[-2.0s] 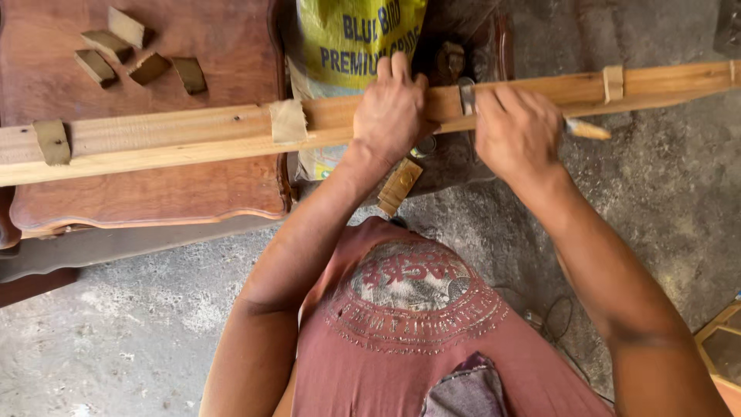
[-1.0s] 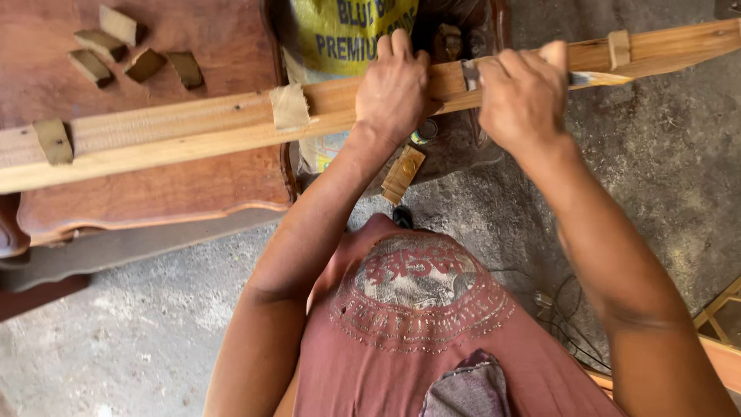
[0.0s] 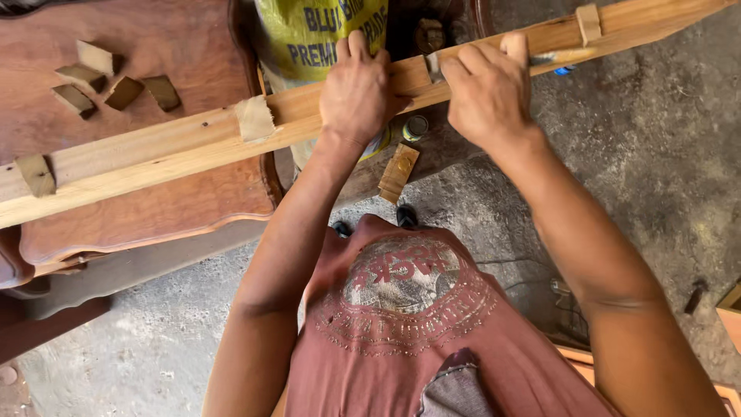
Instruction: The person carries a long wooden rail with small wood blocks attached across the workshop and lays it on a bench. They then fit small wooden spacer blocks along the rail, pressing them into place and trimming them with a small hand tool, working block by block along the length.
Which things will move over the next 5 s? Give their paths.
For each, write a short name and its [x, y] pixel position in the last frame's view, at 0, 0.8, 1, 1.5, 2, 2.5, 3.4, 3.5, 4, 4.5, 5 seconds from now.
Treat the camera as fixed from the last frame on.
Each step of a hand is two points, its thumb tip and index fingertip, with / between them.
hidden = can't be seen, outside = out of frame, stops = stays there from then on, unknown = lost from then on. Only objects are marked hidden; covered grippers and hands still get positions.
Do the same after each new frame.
flat metal file with pointed handle: [509, 63] [506, 23] [518, 39] [501, 61] [526, 12] [515, 59] [551, 66] [542, 54] [529, 4] [523, 3] [512, 36]
left hand: [409, 103]/[380, 62] [409, 101]/[382, 62] [410, 103]/[382, 65] [408, 104]/[380, 58] [411, 101]/[383, 61] [412, 98]/[385, 58] [443, 133]/[454, 93] [427, 215]/[452, 179] [504, 144]/[589, 105] [549, 254]/[692, 205] [466, 103]/[429, 30]
right hand: [468, 60]/[457, 68] [470, 52]/[462, 57] [465, 55]/[460, 69] [462, 54]/[453, 57] [471, 50]/[465, 62] [466, 55]/[461, 58] [503, 75]/[497, 76] [501, 66]/[494, 65] [484, 21]/[478, 21] [478, 20]/[471, 20] [449, 48]/[450, 50]

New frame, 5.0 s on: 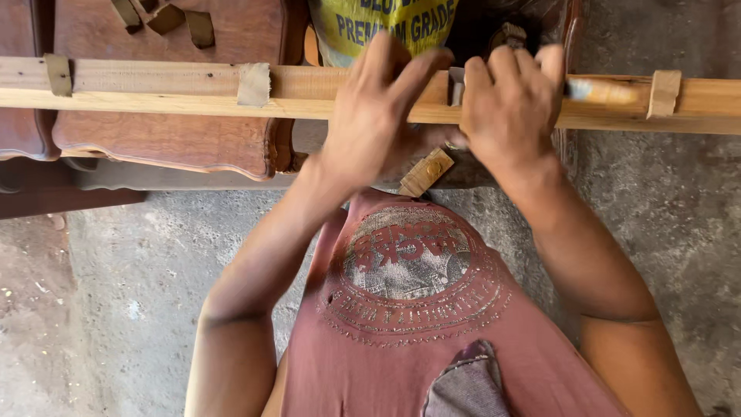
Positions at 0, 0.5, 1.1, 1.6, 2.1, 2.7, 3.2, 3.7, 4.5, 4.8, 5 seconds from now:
long wooden rail with attached blocks: [322, 93] [331, 94] [329, 93] [329, 93] [329, 93] [327, 92] [322, 93] [320, 89] [342, 90] [346, 92] [353, 92]
flat metal file with pointed handle: [550, 87] [549, 124] [493, 144] [512, 109] [508, 121] [529, 129] [547, 159] [539, 169] [521, 161] [525, 155] [531, 157]
small wooden spacer block: hidden hidden [446, 89] [472, 81] [457, 79] [452, 87] [436, 81] [419, 80] [402, 84] [406, 91] [413, 91]
left hand: [459, 147]/[439, 60] [436, 120]/[421, 71] [451, 97]/[465, 62] [443, 85]/[452, 34] [460, 78]/[450, 66] [447, 113]/[448, 77] [432, 113]/[438, 64] [419, 103]/[419, 83] [396, 107]/[401, 87] [405, 103]/[408, 87] [406, 97]/[411, 88]
right hand: [479, 78]/[480, 81] [478, 108]/[478, 115] [441, 148]/[481, 96] [475, 103]/[488, 74] [474, 92]/[476, 83] [489, 105]/[504, 85] [515, 138]/[524, 117] [497, 149]/[508, 132] [475, 160]/[486, 134] [483, 154]/[491, 129] [485, 154]/[495, 130]

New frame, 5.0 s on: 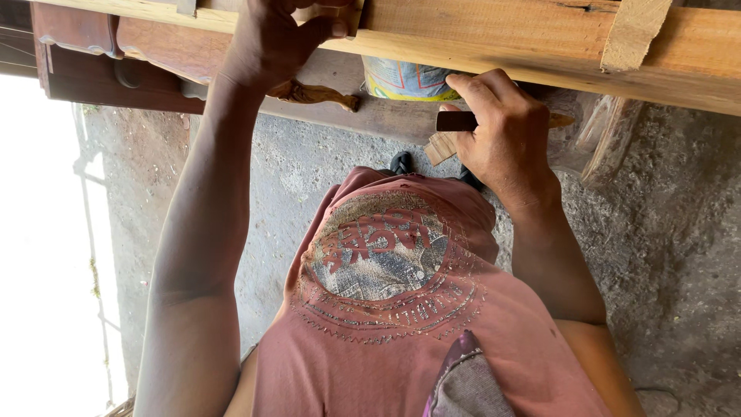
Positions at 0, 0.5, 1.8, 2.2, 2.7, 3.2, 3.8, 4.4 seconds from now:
long wooden rail with attached blocks: [295, 14] [292, 11] outside outside stops
flat metal file with pointed handle: [500, 120] [500, 121] [234, 3] [231, 17] [209, 43] outside outside outside
small wooden spacer block: [351, 16] [363, 6] outside outside [187, 19] outside [167, 6] [192, 49]
left hand: [346, 23]/[342, 12] [366, 37]/outside [219, 24]/outside [208, 21]/outside [172, 59]/outside [197, 30]/outside [186, 37]/outside [206, 72]/[177, 35]
right hand: [445, 109]/[451, 77] [445, 111]/[449, 80] [236, 22]/outside [251, 30]/outside [229, 43]/outside outside outside outside

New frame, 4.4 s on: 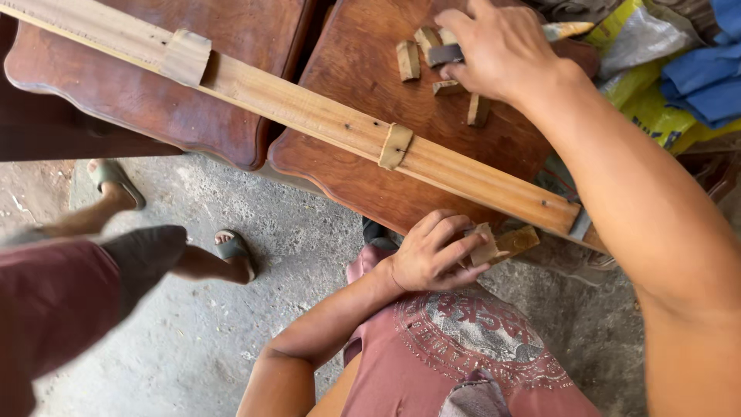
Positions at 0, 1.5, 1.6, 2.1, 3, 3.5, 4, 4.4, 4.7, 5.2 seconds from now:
long wooden rail with attached blocks: [446, 169] [446, 169] [446, 169] [446, 169] [446, 169] [442, 161] [443, 160] [442, 156] [431, 143] [486, 160]
flat metal file with pointed handle: [509, 42] hidden [504, 3] [482, 74] [683, 258] [642, 214] [645, 220] [636, 223] [608, 201] [651, 206]
small wooden spacer block: [483, 244] [466, 231] [465, 232] [471, 237] [561, 183] [537, 169] [538, 167] [541, 163] hidden hidden
small wooden spacer block: [428, 42] outside [474, 4] [520, 78] [623, 243] [602, 201] [602, 197] [606, 199] [601, 173] [633, 187]
left hand: [485, 264]/[482, 234] [471, 250]/[467, 216] [469, 252]/[467, 219] [472, 254]/[464, 223] [548, 213]/[553, 172] [539, 182]/[534, 151] [543, 180]/[538, 149] [545, 176]/[540, 144] [538, 172]/[546, 134] [597, 178]/[595, 152]
right hand: [449, 74]/[447, 20] outside [477, 11]/[500, 1] [440, 117]/[420, 84] [636, 241]/[644, 229] [610, 204]/[624, 207] [596, 203]/[615, 178] [581, 216]/[615, 169] [577, 204]/[615, 166] [613, 203]/[652, 182]

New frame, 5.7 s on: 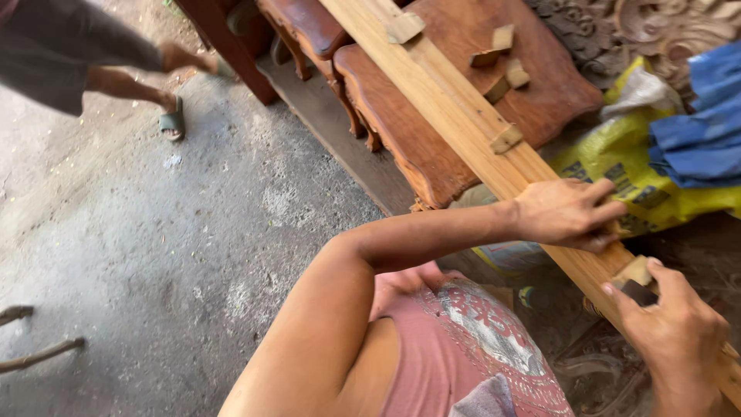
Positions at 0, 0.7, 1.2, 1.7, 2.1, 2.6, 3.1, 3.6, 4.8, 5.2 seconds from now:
long wooden rail with attached blocks: [521, 180] [509, 185] [510, 188] [509, 188] [513, 192] [513, 193] [513, 193] [512, 191] [541, 222] [521, 201]
flat metal file with pointed handle: [648, 298] [659, 339] [659, 367] [626, 342] [683, 360] [654, 328] [640, 350] [646, 370] [619, 350] [624, 352]
small wooden spacer block: hidden [572, 227] [575, 219] [581, 254] [588, 271] [591, 277] [590, 276] [580, 262] hidden [553, 202]
small wooden spacer block: [633, 273] [622, 293] [621, 298] [616, 295] [669, 327] [618, 301] [618, 290] stops
left hand: [607, 238]/[610, 212] [590, 247]/[602, 217] [587, 244]/[596, 220] [578, 260]/[595, 227] [581, 268]/[598, 232] [582, 271]/[599, 235] [582, 271]/[599, 237] [578, 261]/[597, 228] [601, 243]/[587, 236] [591, 245]/[582, 230]
right hand: [605, 281]/[650, 267] [590, 304]/[638, 280] [610, 336]/[674, 325] [600, 324]/[626, 302] [630, 321]/[654, 332] [621, 301]/[632, 309] [598, 324]/[643, 307] [601, 343]/[677, 329] [618, 312]/[658, 302] [619, 311]/[650, 298]

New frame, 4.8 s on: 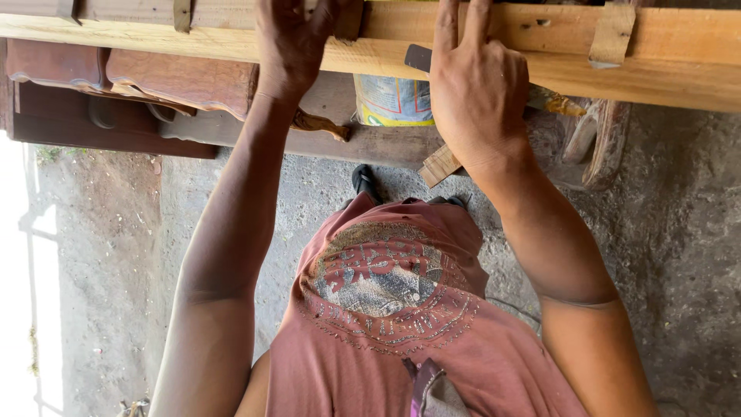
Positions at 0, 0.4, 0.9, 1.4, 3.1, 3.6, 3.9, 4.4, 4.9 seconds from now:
long wooden rail with attached blocks: [313, 35] [281, 33] [272, 33] [254, 30] [164, 31] [190, 41] [185, 40] stops
flat metal file with pointed handle: [492, 81] [500, 78] [498, 78] [511, 76] [228, 34] [236, 28] [234, 45] [216, 41] [252, 27]
small wooden spacer block: hidden [344, 6] outside outside hidden outside stops
small wooden spacer block: [350, 20] [350, 20] [350, 20] [350, 20] [203, 22] [211, 21] [212, 25] [194, 19] [228, 22]
left hand: outside/[336, 2] [364, 7]/[342, 2] outside [341, 17]/outside unknown
right hand: [460, 46]/outside [460, 42]/outside [461, 50]/[462, 2] [463, 62]/[472, 5] [224, 58]/outside [238, 59]/outside [240, 57]/[225, 1] [226, 63]/outside [241, 28]/[257, 28]

